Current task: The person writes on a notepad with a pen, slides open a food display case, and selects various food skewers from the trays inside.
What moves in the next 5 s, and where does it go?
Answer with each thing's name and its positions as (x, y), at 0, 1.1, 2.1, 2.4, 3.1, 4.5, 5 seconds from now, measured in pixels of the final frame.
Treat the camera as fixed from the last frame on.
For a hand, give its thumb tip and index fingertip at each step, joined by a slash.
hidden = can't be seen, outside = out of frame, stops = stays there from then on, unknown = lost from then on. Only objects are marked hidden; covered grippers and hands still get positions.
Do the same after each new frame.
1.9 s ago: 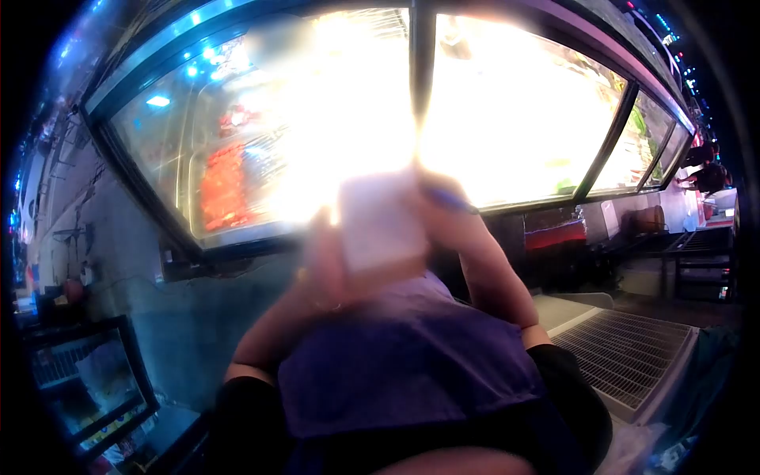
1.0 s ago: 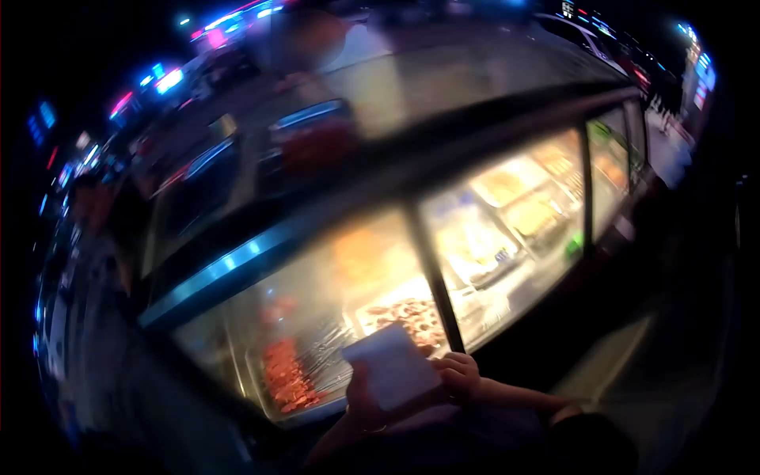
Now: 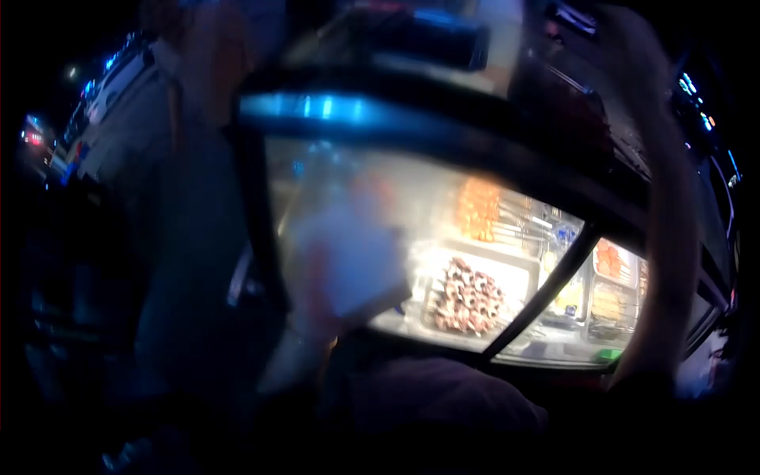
white notepad: (356, 264) (559, 356) (498, 380) (486, 382) (485, 394) (499, 397) (506, 387)
left hand: (315, 237)/(373, 225) (528, 376)/(555, 320) (448, 397)/(500, 337) (458, 401)/(481, 341) (452, 416)/(487, 355) (463, 416)/(494, 358) (467, 412)/(495, 352)
right hand: (616, 47)/(616, 30) (679, 282)/(690, 270) (651, 300)/(667, 287) (649, 296)/(666, 285) (648, 297)/(663, 285) (652, 305)/(667, 291) (649, 301)/(664, 292)

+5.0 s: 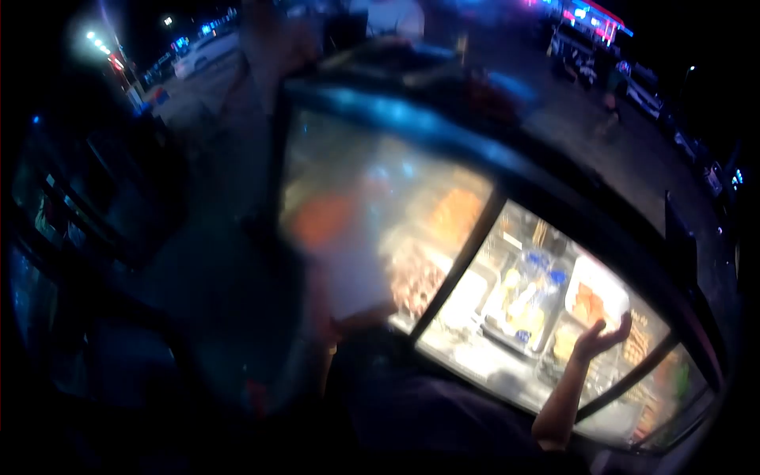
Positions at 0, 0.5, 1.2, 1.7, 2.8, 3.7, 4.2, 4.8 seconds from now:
white notepad: (354, 279) (426, 285) (412, 294) (414, 330) (588, 405) (556, 429) (620, 413) (614, 430)
black-framed sliding glass door: (647, 398) (647, 398) (647, 398) (647, 398) (647, 398) (647, 398) (655, 388) (670, 410)
left hand: (301, 256)/(354, 242) (394, 254)/(442, 265) (400, 290)/(399, 276) (420, 325)/(430, 323) (592, 382)/(594, 379) (564, 406)/(562, 415) (623, 396)/(624, 391) (617, 417)/(620, 407)
right hand: (602, 318)/(627, 314) (460, 323)/(449, 328) (436, 295)/(434, 297) (442, 358)/(449, 360) (620, 387)/(634, 376) (607, 391)/(624, 378) (612, 405)/(613, 404) (649, 420)/(650, 422)

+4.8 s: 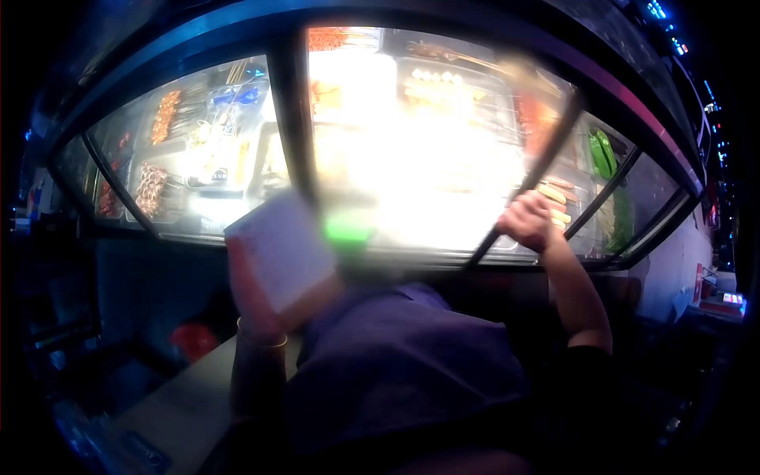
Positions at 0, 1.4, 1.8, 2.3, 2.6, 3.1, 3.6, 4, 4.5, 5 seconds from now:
white notepad: (285, 258) (304, 255) (301, 250) (289, 261) (254, 290) (194, 217) (274, 196) (330, 207) (360, 204) (350, 218)
black-framed sliding glass door: (576, 196) (634, 184) stops
left hand: (235, 239)/(285, 215) (245, 256)/(289, 213) (244, 250)/(285, 206) (233, 261)/(277, 226) (210, 303)/(233, 245) (146, 231)/(186, 170) (212, 184)/(295, 155) (282, 196)/(337, 168) (303, 204)/(344, 169) (292, 209)/(332, 182)
right hand: (503, 217)/(507, 221) (488, 120)/(489, 115) (486, 127)/(486, 121) (471, 102)/(473, 99) (451, 83)/(453, 82) (470, 219)/(470, 218) (493, 146)/(498, 145) (489, 98)/(491, 91) (488, 87)/(489, 83) (482, 115)/(482, 104)

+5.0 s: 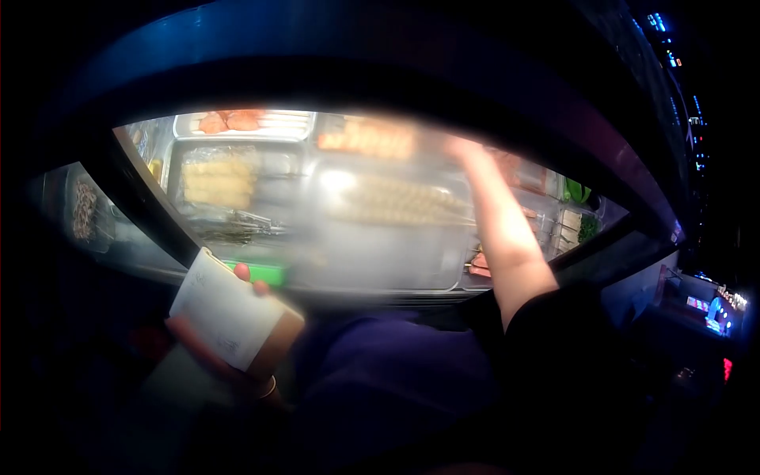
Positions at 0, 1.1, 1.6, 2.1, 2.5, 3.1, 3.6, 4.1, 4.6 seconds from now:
white notepad: (235, 313) (234, 292) (236, 295) (245, 296) (241, 308) (232, 308) (235, 311) (243, 319) (248, 324)
bunch of golden food skewers: hidden hidden hidden (376, 85) (368, 102) (365, 91) (377, 91) (386, 94) (377, 87)
left hand: (171, 315)/(213, 264) (173, 295)/(215, 247) (177, 293)/(215, 253) (183, 295)/(227, 251) (185, 311)/(225, 267) (182, 311)/(216, 267) (182, 316)/(217, 274) (187, 319)/(225, 277) (193, 323)/(229, 282)
right hand: (434, 127)/(436, 111) (437, 132)/(438, 126) (463, 98)/(464, 95) (439, 81)/(440, 77) (389, 52)/(390, 48) (357, 57)/(358, 52) (413, 56)/(415, 51) (445, 103)/(448, 97) (421, 107)/(421, 101)

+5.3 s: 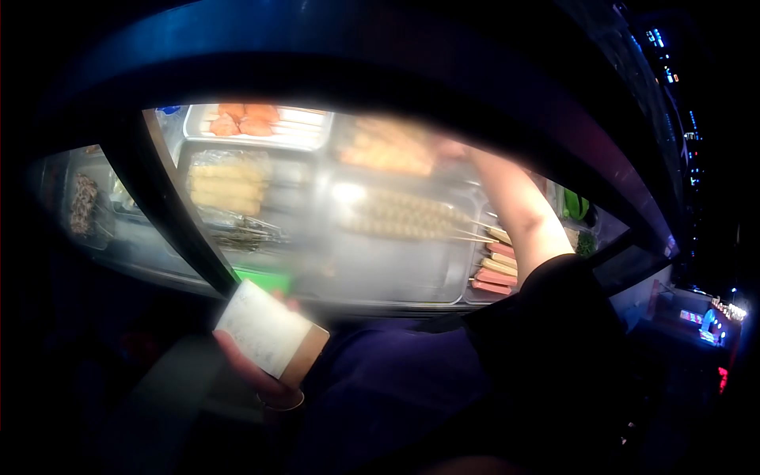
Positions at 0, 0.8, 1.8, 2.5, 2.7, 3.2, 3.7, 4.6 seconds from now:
white notepad: (271, 334) (219, 390) (69, 342) (41, 320) (40, 314) (46, 337) (66, 361) (215, 431)
black-framed sliding glass door: (623, 261) (623, 261) hidden hidden hidden hidden hidden (603, 313)
bunch of golden food skewers: (398, 131) (392, 194) hidden hidden hidden hidden hidden hidden
left hand: (213, 333)/(248, 292) (178, 398)/(194, 346) (65, 357)/(57, 328) (39, 335)/(35, 306) (37, 328)/(33, 300) (43, 350)/(38, 321) (61, 374)/(53, 343) (141, 442)/(182, 396)
right hand: (440, 114)/(444, 108) (401, 298)/(401, 294) unknown

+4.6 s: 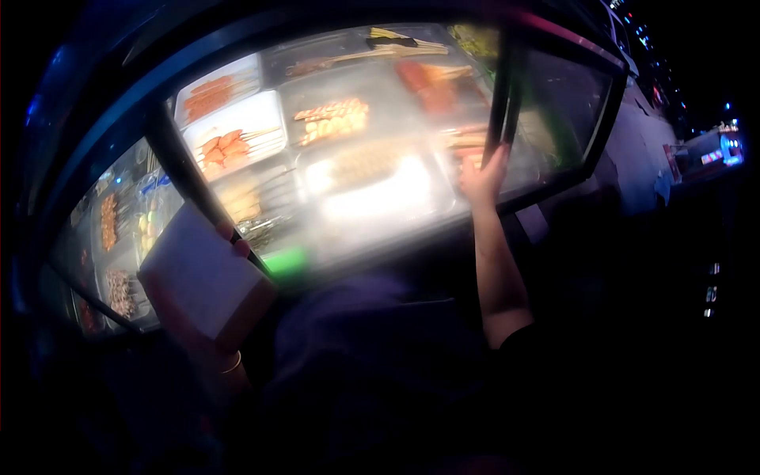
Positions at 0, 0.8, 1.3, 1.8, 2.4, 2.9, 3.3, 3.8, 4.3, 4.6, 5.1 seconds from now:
white notepad: (205, 279) (218, 297) outside outside outside hidden (139, 320) (125, 373) (126, 389) (111, 405) (97, 399)
yellow corn skewer: (392, 40) (392, 40) (392, 40) (387, 38) (393, 12) (369, 83) (335, 210) (101, 32) hidden hidden hidden
left hand: (139, 287)/(180, 224) (163, 274)/(179, 249) outside outside outside outside (189, 349)/(156, 318) (105, 380)/(103, 351) (111, 392)/(108, 369) (109, 418)/(98, 391) (96, 415)/(82, 376)
right hand: (470, 156)/(498, 139) (414, 78)/(424, 55) (436, 50)/(438, 42) (422, 39)/(423, 36) (445, 29)/(445, 27) (403, 93)/(400, 92) (416, 227)/(417, 223) (153, 19)/(151, 4) unknown

